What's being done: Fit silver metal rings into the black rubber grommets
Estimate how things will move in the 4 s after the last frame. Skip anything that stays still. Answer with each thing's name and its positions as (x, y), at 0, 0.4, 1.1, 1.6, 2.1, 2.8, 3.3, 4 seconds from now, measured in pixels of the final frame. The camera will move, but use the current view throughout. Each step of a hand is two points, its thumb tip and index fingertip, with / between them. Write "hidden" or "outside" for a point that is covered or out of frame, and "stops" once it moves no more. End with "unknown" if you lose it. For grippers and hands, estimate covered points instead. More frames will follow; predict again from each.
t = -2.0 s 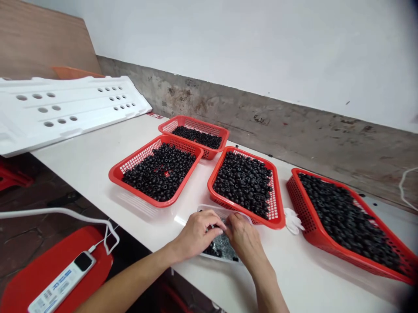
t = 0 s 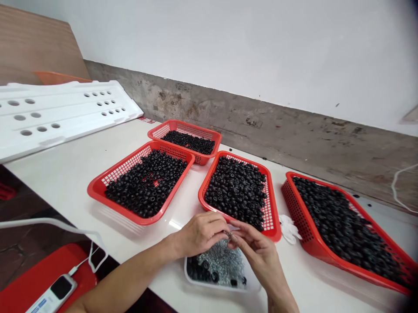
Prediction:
left hand: (228, 235)/(230, 236) (229, 234)/(231, 235) (227, 231)/(230, 231) (226, 228)/(231, 229) (225, 228)/(230, 225) (225, 231)/(233, 230) (224, 233)/(237, 227) (226, 238)/(238, 235)
right hand: (232, 236)/(229, 223) (233, 239)/(229, 223) (229, 239)/(226, 226) (230, 234)/(225, 231) (232, 231)/(227, 230) (231, 233)/(226, 233) (230, 235)/(226, 235) (233, 238)/(232, 247)

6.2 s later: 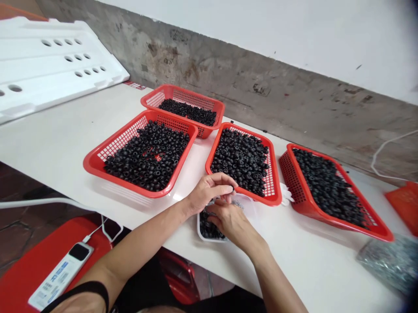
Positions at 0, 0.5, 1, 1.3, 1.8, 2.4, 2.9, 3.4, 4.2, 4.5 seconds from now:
black rubber grommet: hidden hidden hidden hidden (278, 219) (265, 215) (257, 218) (254, 214) (241, 197) (241, 198)
left hand: (233, 189)/(236, 187) (235, 188)/(237, 188) (237, 190)/(234, 189) (238, 189)/(232, 188) (239, 193)/(235, 190) (241, 194)/(233, 192) (241, 194)/(237, 192) (240, 195)/(236, 194) (241, 199)/(239, 197) (241, 198)/(240, 196)
right hand: (213, 215)/(210, 215) (215, 213)/(214, 220) (213, 215)/(210, 218) (236, 212)/(238, 217) (281, 214)/(275, 223) (269, 212)/(263, 221) (261, 219)/(253, 219) (256, 215)/(248, 214) (243, 202)/(246, 187) (242, 203)/(244, 188)

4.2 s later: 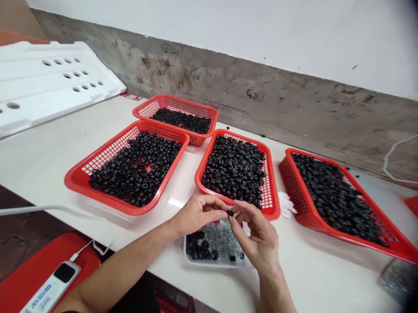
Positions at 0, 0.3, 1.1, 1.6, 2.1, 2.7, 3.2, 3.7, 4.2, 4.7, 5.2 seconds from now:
black rubber grommet: (231, 213) (229, 214) (228, 213) (227, 213) (233, 211) (228, 210) hidden hidden hidden hidden (221, 228)
left hand: (230, 216)/(230, 212) (230, 215)/(229, 212) (231, 215)/(229, 214) (230, 212)/(229, 211) (227, 212)/(232, 198) (226, 210)/(226, 193) (225, 209)/(227, 200) (225, 210)/(230, 209) (226, 210)/(227, 212) (234, 223)/(239, 221) (223, 229)/(225, 236)
right hand: (233, 219)/(234, 202) (232, 220)/(231, 204) (231, 220)/(227, 208) (228, 219)/(227, 205) (237, 214)/(230, 206) (227, 213)/(220, 198) (221, 208)/(221, 197) (225, 217)/(221, 199) (218, 210)/(220, 199) (228, 220)/(229, 205) (216, 238)/(215, 213)

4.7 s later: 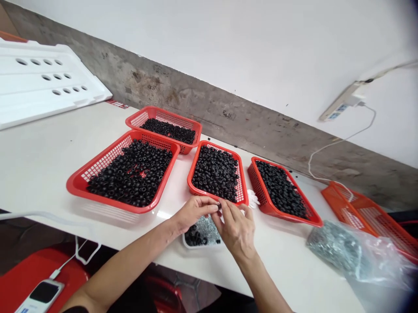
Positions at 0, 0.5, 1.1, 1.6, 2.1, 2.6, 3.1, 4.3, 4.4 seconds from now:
black rubber grommet: hidden (213, 213) (215, 218) hidden hidden hidden hidden (217, 235) (219, 240)
left hand: (222, 208)/(225, 209) (215, 214)/(216, 220) (219, 217)/(219, 221) (216, 226)/(218, 229) (219, 232)/(219, 237) (218, 232)/(219, 234) (218, 231)/(218, 237) (217, 227)/(221, 244) (221, 234)/(225, 250)
right hand: (217, 209)/(218, 198) (211, 221)/(209, 203) (214, 225)/(212, 208) (214, 225)/(211, 223) (212, 237)/(210, 225) (219, 233)/(212, 229) (211, 235)/(210, 222) (213, 238)/(211, 225) (213, 241)/(214, 225)

